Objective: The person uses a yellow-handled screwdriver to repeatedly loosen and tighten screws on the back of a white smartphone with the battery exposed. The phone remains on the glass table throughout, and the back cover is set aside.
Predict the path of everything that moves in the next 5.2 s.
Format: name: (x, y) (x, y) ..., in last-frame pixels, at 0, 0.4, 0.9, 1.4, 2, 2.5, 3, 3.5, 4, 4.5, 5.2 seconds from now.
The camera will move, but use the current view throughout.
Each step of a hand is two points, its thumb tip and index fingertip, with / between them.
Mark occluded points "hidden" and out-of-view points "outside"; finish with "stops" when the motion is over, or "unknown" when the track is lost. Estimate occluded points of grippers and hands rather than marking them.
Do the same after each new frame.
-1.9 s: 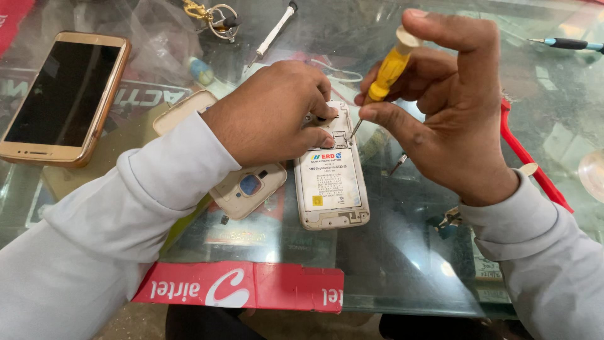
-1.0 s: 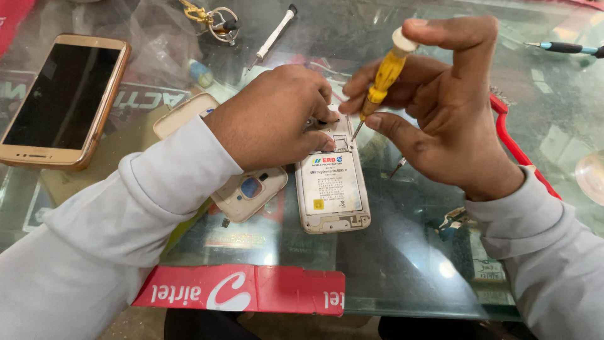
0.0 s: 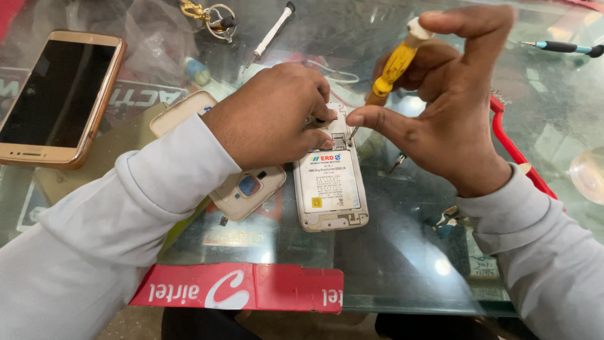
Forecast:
yellow-handled screwdriver: (390, 73) (387, 71) (384, 80) (374, 84) (374, 87) (381, 83) (383, 87) (445, 64) (451, 63) (449, 60) (446, 58)
left hand: (324, 145)/(324, 120) (324, 145)/(323, 121) (324, 147)/(327, 121) (324, 148)/(322, 123) (329, 146)/(330, 122) (327, 147)/(326, 122) (330, 146)/(327, 125) (333, 140)/(338, 114) (193, 126)/(193, 114) (201, 143)/(196, 128) (291, 142)/(298, 140)
right hand: (355, 115)/(432, 14) (356, 118)/(419, 41) (361, 120)/(419, 43) (356, 121)/(399, 44) (350, 124)/(397, 46) (367, 119)/(409, 52) (358, 112)/(422, 53) (401, 95)/(473, 40) (406, 89)/(424, 71) (405, 86)/(497, 34) (402, 81)/(502, 34)

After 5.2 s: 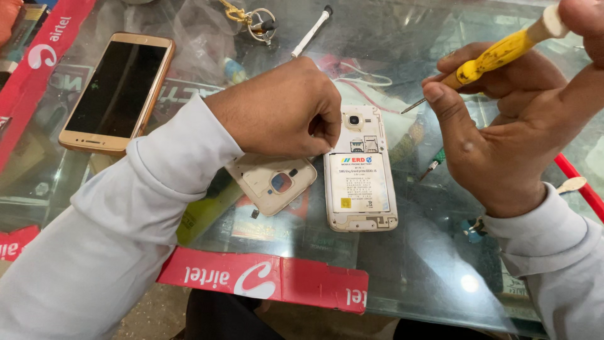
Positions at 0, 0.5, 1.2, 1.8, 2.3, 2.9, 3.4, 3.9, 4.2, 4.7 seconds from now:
right hand: (438, 85)/(553, 37) (436, 84)/(545, 39) (440, 90)/(541, 40) (440, 88)/(535, 41) (439, 90)/(535, 43) (439, 92)/(536, 42) (438, 90)/(535, 41) (435, 93)/(534, 42) (435, 92)/(537, 43) (438, 90)/(530, 46)

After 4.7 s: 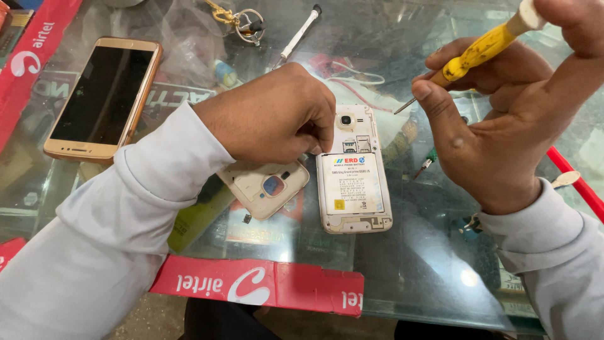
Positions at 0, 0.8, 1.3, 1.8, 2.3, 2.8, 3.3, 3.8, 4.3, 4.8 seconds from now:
left hand: (311, 144)/(325, 148) (310, 147)/(326, 149) (309, 147)/(327, 150) (311, 146)/(327, 148) (308, 150)/(327, 151) (307, 151)/(325, 153) (309, 152)/(324, 154) (310, 140)/(326, 139) (292, 140)/(299, 140) (289, 154)/(292, 153)

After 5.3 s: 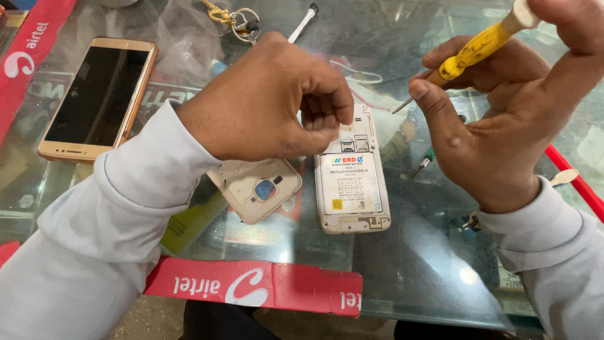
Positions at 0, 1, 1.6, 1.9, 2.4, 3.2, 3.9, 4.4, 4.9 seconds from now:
left hand: (334, 133)/(342, 121) (341, 103)/(355, 104) (324, 112)/(341, 113) (327, 121)/(346, 116) (332, 131)/(335, 124) (311, 143)/(320, 143) (309, 145)/(321, 146) (304, 144)/(320, 144) (301, 144)/(320, 148)

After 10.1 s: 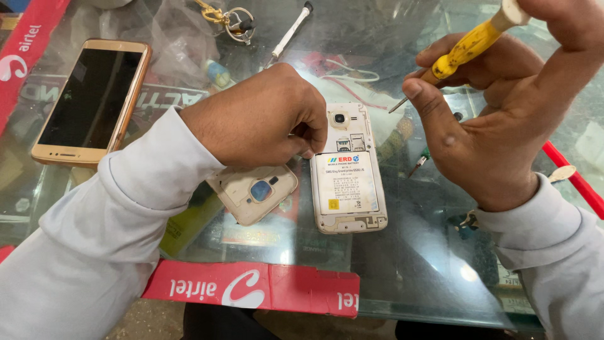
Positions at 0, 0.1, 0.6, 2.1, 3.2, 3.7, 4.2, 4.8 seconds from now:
yellow-handled screwdriver: (460, 57) (460, 57) (459, 57) (459, 56) (424, 64) (397, 84) stops
white smartphone with exposed battery: (346, 167) (346, 167) (346, 167) (346, 167) (367, 175) (375, 180) stops
left hand: (300, 145)/(316, 144) (300, 146)/(317, 145) (301, 144)/(313, 146) (301, 142)/(318, 144) (335, 174)/(356, 99) (343, 180)/(361, 106) (345, 181)/(358, 111) (343, 179)/(355, 112)
right hand: (425, 88)/(514, 33) (425, 87)/(515, 34) (421, 84)/(515, 30) (421, 87)/(511, 38) (385, 109)/outside (367, 132)/(441, 28) (365, 135)/(438, 34) (364, 136)/(439, 32)

